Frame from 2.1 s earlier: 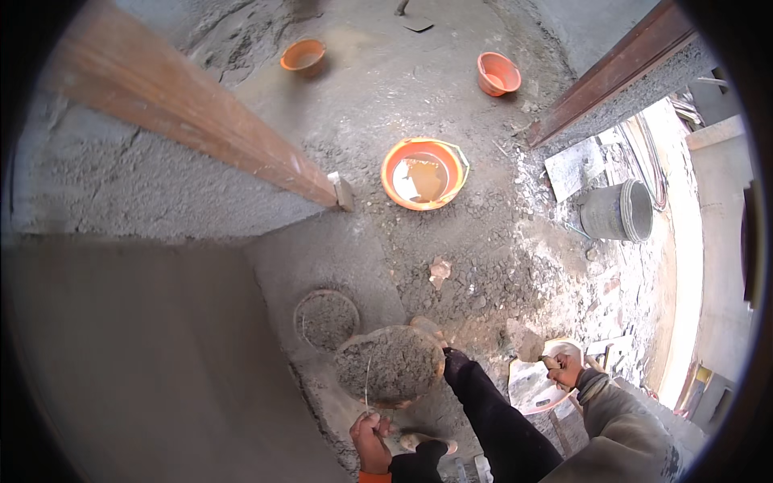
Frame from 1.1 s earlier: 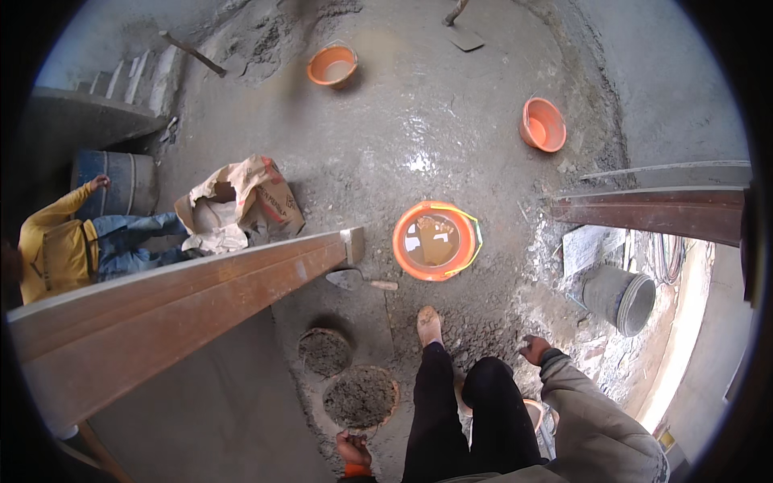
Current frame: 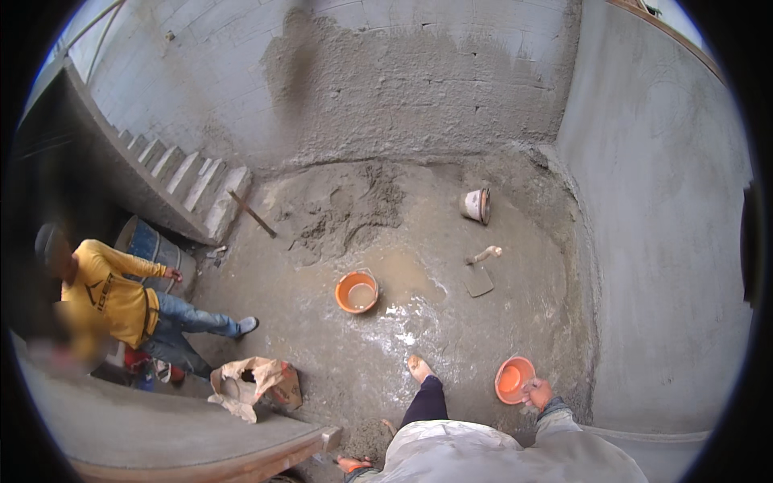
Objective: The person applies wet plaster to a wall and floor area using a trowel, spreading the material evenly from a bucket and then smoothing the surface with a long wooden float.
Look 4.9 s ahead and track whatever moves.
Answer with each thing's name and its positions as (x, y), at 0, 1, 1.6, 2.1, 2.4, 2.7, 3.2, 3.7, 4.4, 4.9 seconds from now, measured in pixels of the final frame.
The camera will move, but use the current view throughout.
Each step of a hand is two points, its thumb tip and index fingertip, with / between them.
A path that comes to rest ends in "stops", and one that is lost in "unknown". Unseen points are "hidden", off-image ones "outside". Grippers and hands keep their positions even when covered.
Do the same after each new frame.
mortar-stained orange bucket: hidden (366, 159) (297, 83) (343, 177) (353, 240) (388, 352) (450, 398) outside outside outside
left hand: (337, 455)/(347, 454) (316, 151)/(322, 153) (275, 109)/(279, 109) (320, 168)/(319, 173) (336, 228)/(337, 228) (372, 314)/(375, 314) (447, 423)/(454, 411) outside outside outside
right hand: (525, 387)/(523, 387) (385, 165)/(374, 175) (314, 48)/(310, 55) (345, 146)/(339, 161) (369, 226)/(372, 233) (387, 220)/(389, 223) (350, 293)/(358, 291) (333, 352)/(336, 351) outside/(317, 482) outside

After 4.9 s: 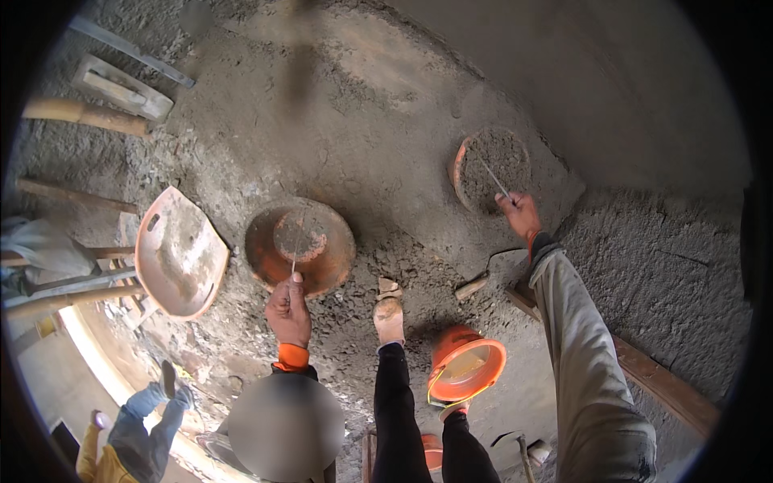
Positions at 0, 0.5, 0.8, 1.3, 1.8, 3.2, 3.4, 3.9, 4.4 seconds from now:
mortar-stained orange bucket: (492, 170) (522, 337) outside hidden hidden hidden (640, 479) outside outside
left hand: (298, 280)/(305, 294) (354, 358)/(354, 352) (478, 426)/(481, 413) unknown
right hand: (502, 192)/(512, 199) (553, 339)/(553, 351) (622, 454)/(620, 457) unknown

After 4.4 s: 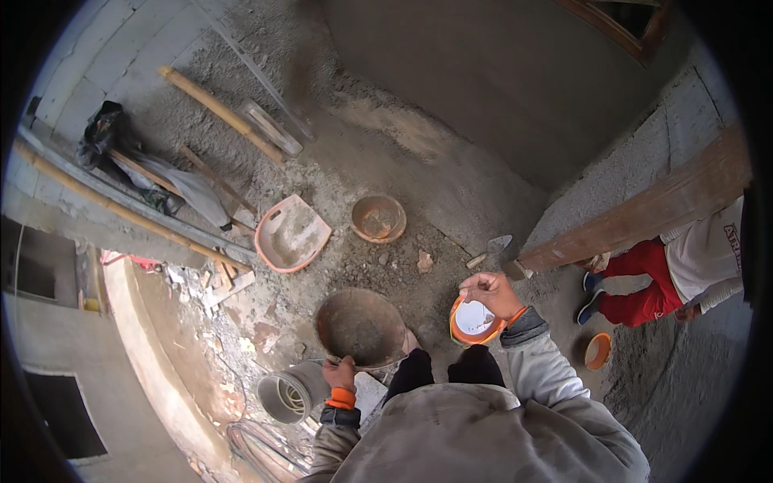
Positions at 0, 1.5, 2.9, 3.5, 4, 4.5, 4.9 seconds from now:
mortar-stained orange bucket: (360, 328) (329, 141) (437, 140) (428, 133) (430, 133) (437, 133) (458, 140)
pointed trowel with wooden handle: (494, 249) (494, 249) (489, 241) (480, 215) (477, 164) (469, 194) (459, 207)
left hand: (350, 357)/(343, 354) (312, 132)/(308, 130) (437, 123)/(444, 124) (427, 114)/(434, 112) (431, 114)/(436, 111) (441, 115)/(444, 111) (457, 120)/(459, 117)
right hand: (469, 293)/(465, 287) (474, 247)/(478, 245) (477, 251)/(475, 256) (472, 199)/(466, 210) (454, 163)/(455, 164) (452, 188)/(452, 190) (444, 213)/(443, 217)

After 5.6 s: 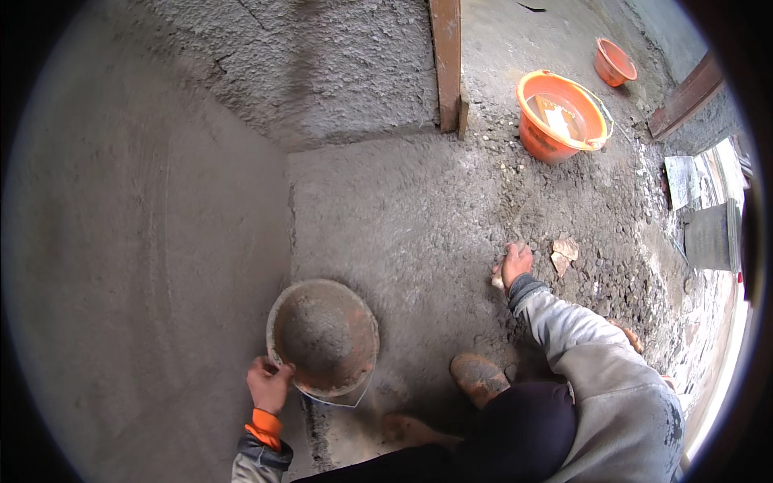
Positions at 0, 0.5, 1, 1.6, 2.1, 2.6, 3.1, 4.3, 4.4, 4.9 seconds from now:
mortar-stained orange bucket: (322, 338) (321, 340) (322, 338) (325, 355) (339, 383) (335, 378) (336, 377) (334, 375) stops
pointed trowel with wooden handle: (513, 231) (481, 186) (491, 230) (509, 204) (455, 235) (497, 202) (476, 191) (478, 272) (467, 276) (458, 294)
left hand: (286, 365)/(278, 371) (288, 364)/(279, 371) (287, 360)/(278, 366) (289, 375)/(280, 382) (307, 405)/(293, 410) (309, 408)/(297, 415) (307, 400)/(298, 405) (307, 393)/(298, 399) stops
right hand: (498, 242)/(498, 244) (477, 204)/(474, 208) (517, 253)/(516, 258) (542, 245)/(548, 234) (473, 279)/(479, 268) (495, 243)/(501, 241) (461, 225)/(463, 229) (487, 311)/(496, 307) (482, 313)/(491, 307) (461, 337)/(473, 329)

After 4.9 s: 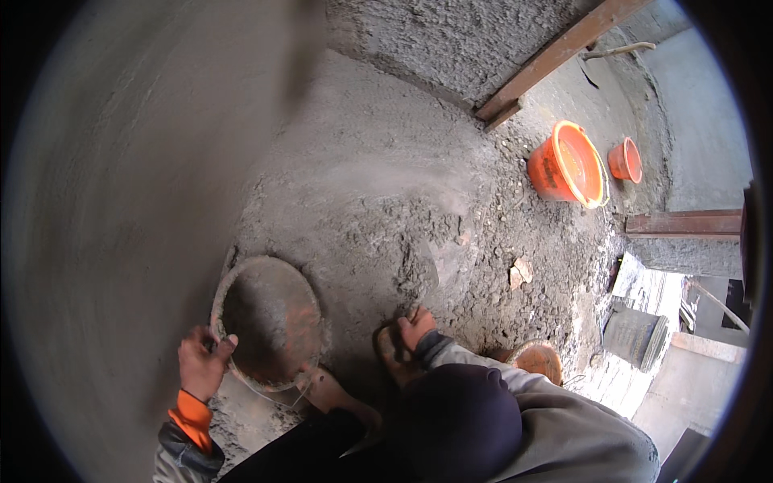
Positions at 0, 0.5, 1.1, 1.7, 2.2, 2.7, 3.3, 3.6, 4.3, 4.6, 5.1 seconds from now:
mortar-stained orange bucket: (267, 322) (267, 322) (253, 322) (250, 321) (255, 321) (268, 303) (279, 283) (278, 276) (277, 270) (279, 267) (283, 265)
pointed trowel with wooden handle: (417, 275) (452, 253) (472, 274) (425, 273) (361, 219) (414, 151) (450, 149) (382, 132) (379, 107) (380, 65) (345, 155)
left hand: (232, 337)/(217, 344) (228, 335)/(218, 343) (219, 345)/(215, 351) (218, 344)/(214, 350) (220, 344)/(216, 355) (224, 299)/(220, 309) (245, 264)/(239, 258) (244, 258)/(241, 250) (248, 255)/(241, 247) stops
right hand: (406, 320)/(418, 316) (425, 277)/(426, 278) (502, 255)/(501, 237) (441, 235)/(439, 220) (408, 227)/(413, 217) (428, 196)/(437, 185) (454, 191)/(460, 183) (381, 152)/(386, 145) (396, 127)/(395, 118) (413, 102)/(406, 93) (399, 154)/(390, 151)

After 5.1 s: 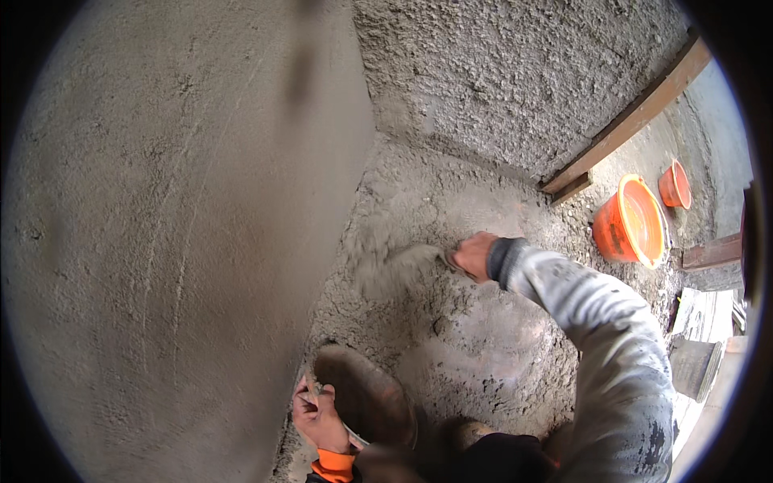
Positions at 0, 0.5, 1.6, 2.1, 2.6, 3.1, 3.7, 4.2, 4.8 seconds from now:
pointed trowel with wooden handle: (413, 261) (466, 206) (414, 156) (417, 179) (368, 179) (372, 175) (368, 174) (368, 179) (383, 181)
right hand: (471, 255)/(461, 251) (507, 227)/(504, 217) (454, 190)/(451, 183) (452, 215)/(454, 203) (371, 233)/(386, 205) (368, 214)/(380, 196) (373, 212)/(382, 195) (371, 217)/(382, 202) (385, 217)/(393, 203)

